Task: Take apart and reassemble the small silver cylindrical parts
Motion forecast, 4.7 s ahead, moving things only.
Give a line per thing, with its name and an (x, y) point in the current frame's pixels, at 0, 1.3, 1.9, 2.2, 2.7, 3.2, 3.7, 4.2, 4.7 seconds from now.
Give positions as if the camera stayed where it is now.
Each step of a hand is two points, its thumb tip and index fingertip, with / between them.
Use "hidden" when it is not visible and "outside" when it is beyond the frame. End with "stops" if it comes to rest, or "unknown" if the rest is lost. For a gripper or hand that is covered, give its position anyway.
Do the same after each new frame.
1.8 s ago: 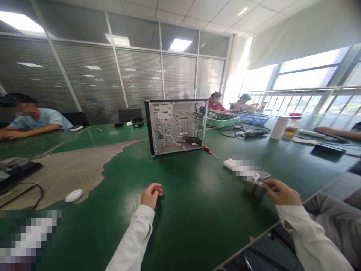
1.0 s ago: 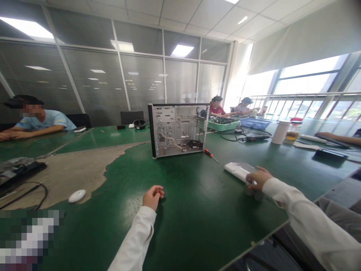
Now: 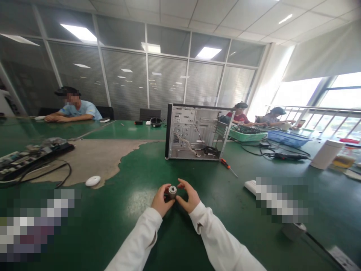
left hand: (173, 201)/(173, 187) (173, 199)/(175, 190) (171, 196)/(171, 188) (172, 197)/(171, 187) (173, 194)/(168, 184) (173, 192)/(167, 183) stops
right hand: (180, 200)/(179, 181) (180, 188)/(177, 187) (181, 186)/(178, 186) (179, 190)/(177, 186) (179, 190)/(178, 189) (178, 191)/(177, 192) (175, 197)/(174, 189) (177, 197)/(176, 181) (180, 192)/(177, 182)

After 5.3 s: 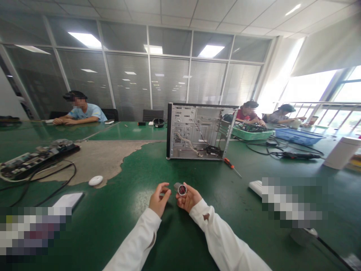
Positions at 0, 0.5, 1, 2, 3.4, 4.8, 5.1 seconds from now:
small silver metal cylinder: (180, 190) (183, 187) (184, 185) (173, 195) (174, 197) (170, 194) (170, 194)
left hand: (170, 191)/(169, 185) (170, 191)/(169, 185) (170, 192)/(169, 186) (167, 194)/(169, 187) (176, 203)/(177, 193) (167, 194)/(167, 184) (165, 194)/(166, 185)
right hand: (184, 183)/(178, 191) (186, 182)/(182, 188) (188, 182)/(184, 185) (174, 204)/(173, 185) (178, 193)/(174, 192) (188, 185)/(187, 184) (188, 185)/(187, 184)

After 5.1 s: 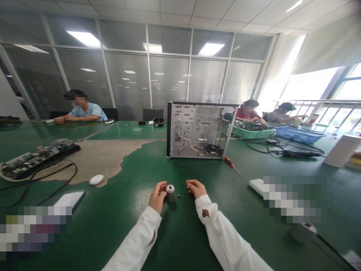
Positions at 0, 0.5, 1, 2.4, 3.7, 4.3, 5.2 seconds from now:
small silver metal cylinder: (170, 193) (170, 193) (178, 198) (294, 227) stops
left hand: (165, 193)/(167, 184) (165, 192)/(166, 184) (168, 194)/(168, 183) (172, 197)/(173, 186) stops
right hand: (188, 184)/(187, 182) (188, 186)/(186, 183) (180, 208)/(178, 191) unknown

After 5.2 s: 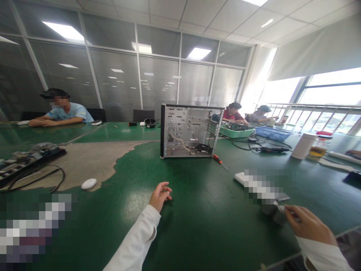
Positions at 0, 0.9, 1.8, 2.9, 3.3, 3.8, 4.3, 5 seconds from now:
small silver metal cylinder: (269, 208) (269, 207) (176, 193) (169, 190) (170, 190) (173, 188) (173, 189) (168, 186)
left hand: (169, 193)/(169, 184) (169, 193)/(169, 185) (167, 193)/(167, 184) (162, 196)/(164, 183) (163, 197)/(166, 184) (170, 194)/(170, 186) (172, 196)/(174, 184) (170, 189)/(167, 186)
right hand: (287, 211)/(286, 208) (270, 205)/(265, 198) (178, 196)/(172, 187) (172, 195)/(169, 185) (172, 190)/(174, 182) (177, 184)/(177, 181) (177, 183)/(175, 184) (176, 186)/(174, 188)

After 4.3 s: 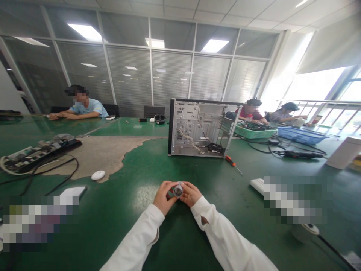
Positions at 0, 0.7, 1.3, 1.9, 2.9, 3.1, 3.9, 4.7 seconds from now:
left hand: (177, 197)/(180, 185) (175, 190)/(172, 185) (173, 186)/(171, 192) (169, 185)/(172, 194) (179, 196)/(178, 189) (179, 197)/(177, 186) (180, 197)/(179, 196) (180, 198)/(177, 200)
right hand: (182, 183)/(181, 184) (182, 186)/(180, 188) (182, 189)/(181, 181) (180, 188)/(181, 180) (182, 194)/(179, 179) (181, 196)/(176, 181) (180, 189)/(184, 181) (184, 183)/(182, 187)

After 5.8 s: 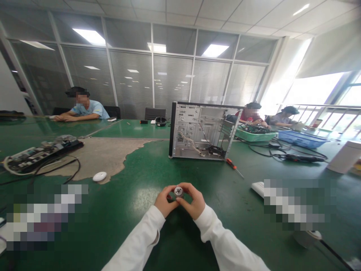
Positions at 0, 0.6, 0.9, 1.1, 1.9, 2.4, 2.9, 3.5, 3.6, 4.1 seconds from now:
tiny dark metal insert: hidden hidden hidden hidden (182, 186) (193, 179) (186, 193) stops
right hand: (180, 200)/(179, 187) (180, 200)/(182, 183) (182, 196)/(180, 188) (182, 194)/(180, 187) (183, 187)/(182, 185) (196, 181)/(194, 180) (187, 193)/(185, 192) (204, 188)/(198, 182) (203, 188)/(197, 184) (198, 189)/(193, 180)

